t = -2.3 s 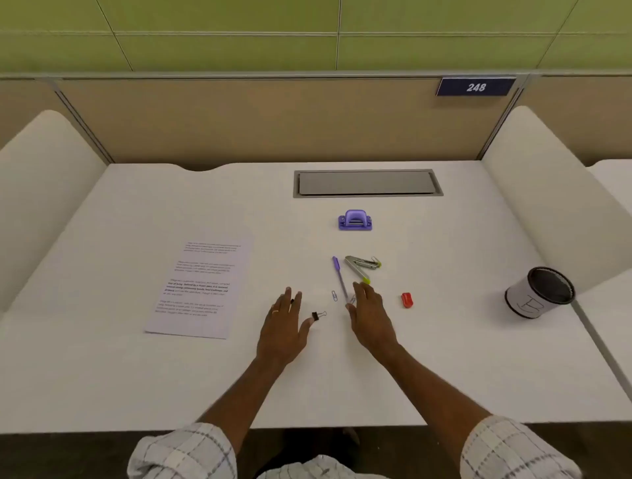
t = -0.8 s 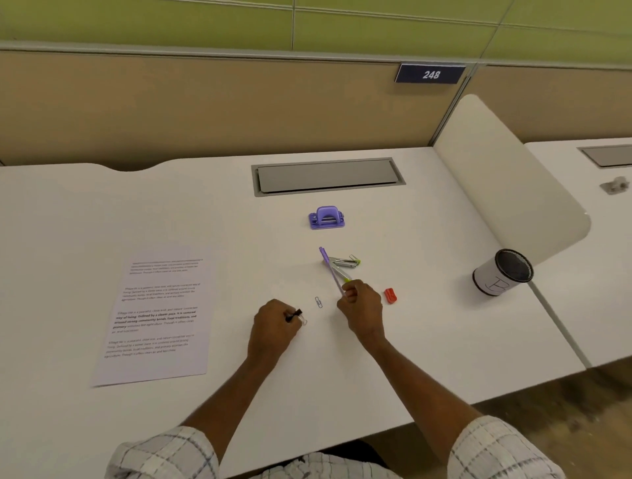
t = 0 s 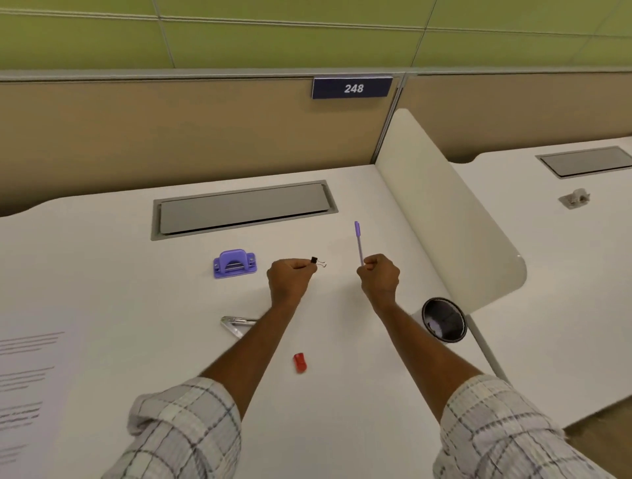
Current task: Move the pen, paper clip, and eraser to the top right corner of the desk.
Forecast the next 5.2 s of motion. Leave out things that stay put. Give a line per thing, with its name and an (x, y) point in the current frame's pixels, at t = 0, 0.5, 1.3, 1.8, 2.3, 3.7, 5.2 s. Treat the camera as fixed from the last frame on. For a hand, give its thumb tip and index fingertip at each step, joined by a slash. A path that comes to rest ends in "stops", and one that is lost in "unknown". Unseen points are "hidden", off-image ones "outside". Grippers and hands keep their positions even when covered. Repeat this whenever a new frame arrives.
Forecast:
purple pen: (359, 243) (369, 228) stops
black binder clip: (315, 261) (340, 236) (345, 240) stops
black binder clip: (281, 289) (331, 240) stops
small red eraser: (300, 362) (300, 362) (300, 362) (300, 362) hidden (289, 322) (363, 238)
left hand: (314, 266)/(309, 264) (337, 238)/(336, 240) (312, 265)/(301, 244) (235, 331)/(225, 306) (220, 374)/(218, 361) (212, 378)/(208, 383) (344, 247)/(339, 238)
right hand: (365, 272)/(365, 266) (381, 244)/(381, 241) (344, 261)/(350, 245) (295, 333)/(301, 312) (297, 380)/(287, 362) (284, 322)/(284, 310) (363, 240)/(363, 234)

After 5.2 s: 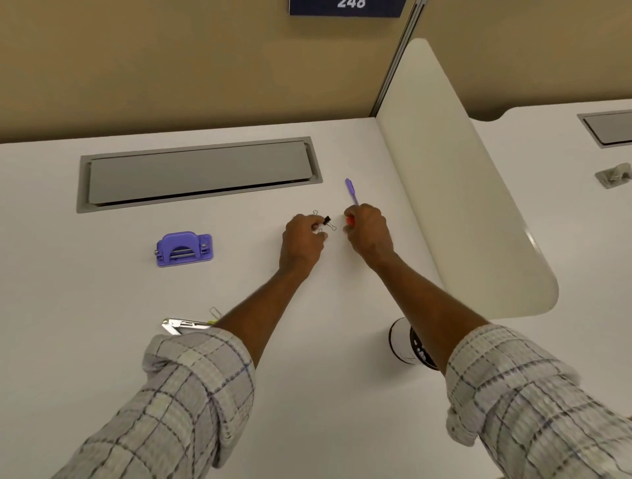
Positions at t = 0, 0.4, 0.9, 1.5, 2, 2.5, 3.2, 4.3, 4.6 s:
silver and green stapler: (186, 325) (186, 325) (186, 325) (196, 349) (172, 361) (242, 310) (294, 228) (300, 231) (300, 231)
left hand: (323, 233)/(318, 219) (297, 247)/(297, 245) (240, 306)/(234, 279) (208, 380)/(194, 323) (191, 385)/(170, 351) (265, 315)/(240, 323) (306, 233)/(284, 232) (275, 268)/(256, 234) (237, 298)/(212, 261)
right hand: (349, 223)/(350, 215) (340, 226)/(338, 215) (257, 299)/(249, 276) (243, 341)/(213, 317) (248, 338)/(238, 322) (334, 295)/(329, 281) (356, 244)/(358, 237) (304, 274)/(329, 247) (280, 289)/(307, 257)

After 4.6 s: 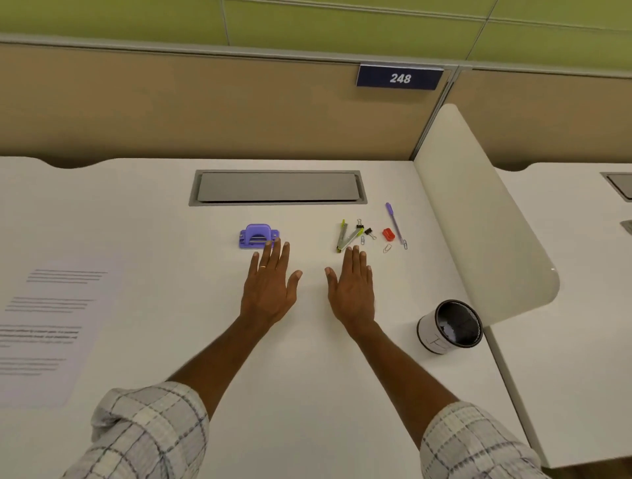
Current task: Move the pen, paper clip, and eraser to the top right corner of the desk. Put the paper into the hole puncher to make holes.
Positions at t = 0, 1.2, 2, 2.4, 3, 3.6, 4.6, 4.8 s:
printed paper sheets: (45, 330) (45, 330) (63, 325) (71, 326) (67, 321) (93, 309) (243, 311) (251, 305)
left hand: (298, 271)/(282, 243) (40, 376)/outside (17, 391)/outside (21, 390)/outside (16, 392)/outside outside (153, 334)/(156, 319) (164, 321)/(167, 307)
right hand: (330, 268)/(352, 249) (94, 334)/(115, 297) (78, 278)/(87, 253) (79, 283)/(94, 252) (66, 273)/(76, 261) (97, 266)/(105, 260) (291, 310)/(296, 303) (301, 306)/(308, 301)

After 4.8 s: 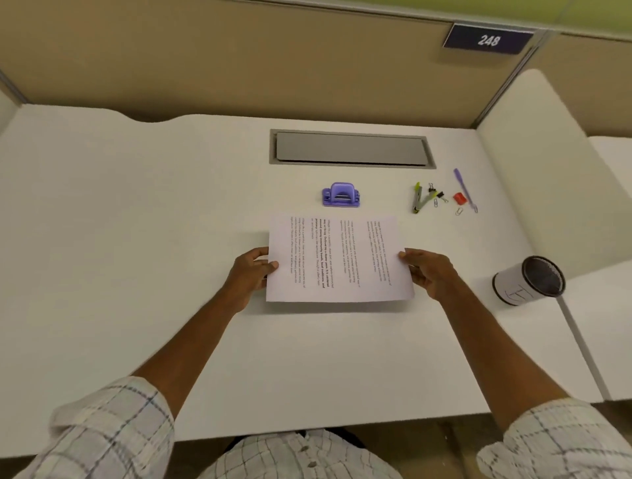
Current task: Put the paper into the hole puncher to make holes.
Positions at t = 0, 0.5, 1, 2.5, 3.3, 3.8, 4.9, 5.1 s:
printed paper sheets: (338, 258) (339, 240) (345, 236) (346, 234) (346, 232) stops
left hand: (277, 265)/(276, 253) (281, 244)/(280, 234) (288, 243)/(286, 235) (286, 232)/(282, 228) (288, 224)/(284, 225) (287, 217)/(281, 219) (287, 211)/(282, 213) (287, 207)/(282, 211)
right hand: (398, 256)/(400, 254) (395, 243)/(398, 240) (399, 235)/(399, 233) (399, 234)/(399, 231) (400, 226)/(400, 225) (396, 223)/(398, 223) (398, 219)/(398, 217) (400, 218)/(399, 219)

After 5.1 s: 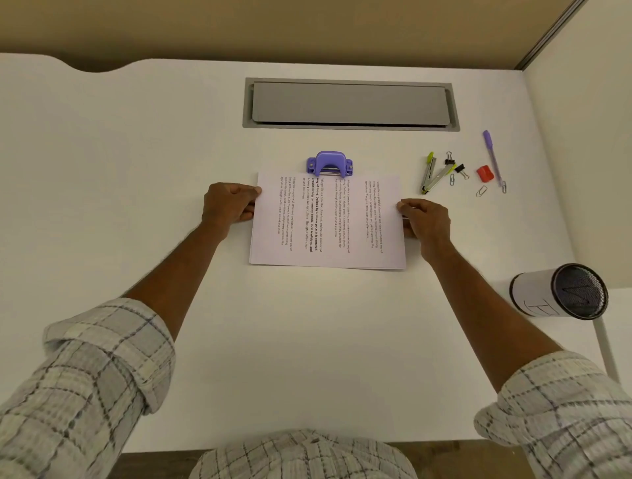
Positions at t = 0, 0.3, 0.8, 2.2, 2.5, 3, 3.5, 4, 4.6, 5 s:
printed paper sheets: (328, 219) (329, 220) (326, 219) (328, 220) (326, 220) (331, 226) (336, 222) (334, 230) (329, 239) (327, 225)
left hand: (259, 189)/(255, 192) (265, 183)/(256, 189) (262, 185)/(252, 190) (309, 190)/(299, 167) (305, 186)/(299, 169) (306, 191)/(299, 178) (270, 201)/(243, 183) (270, 207)/(266, 200) (265, 213)/(262, 205) (264, 197)/(263, 192)
right hand: (401, 204)/(401, 204) (395, 193)/(399, 202) (388, 193)/(395, 201) (381, 185)/(395, 196) (381, 189)/(395, 194) (389, 187)/(396, 192) (401, 194)/(400, 193) (400, 208)/(402, 208) (397, 212)/(390, 214) (400, 196)/(392, 201)

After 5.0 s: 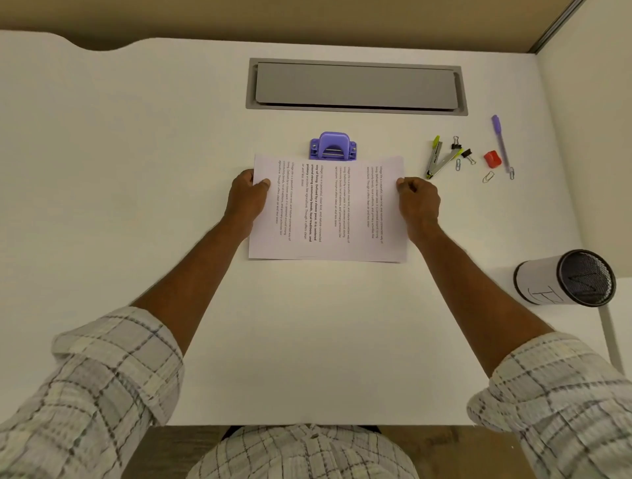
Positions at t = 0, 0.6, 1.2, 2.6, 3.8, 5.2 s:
printed paper sheets: (329, 207) (327, 206) (324, 204) (323, 195) stops
left hand: (265, 178)/(265, 173) (266, 174)/(257, 164) (267, 161)/(254, 154) (273, 152)/(255, 141) (350, 223)/(338, 192) (270, 169)/(246, 155)
right hand: (404, 179)/(396, 184) (399, 176)/(399, 174) (394, 171)/(397, 170) (392, 161)/(401, 160) (319, 163)/(330, 130) (389, 170)/(391, 181)

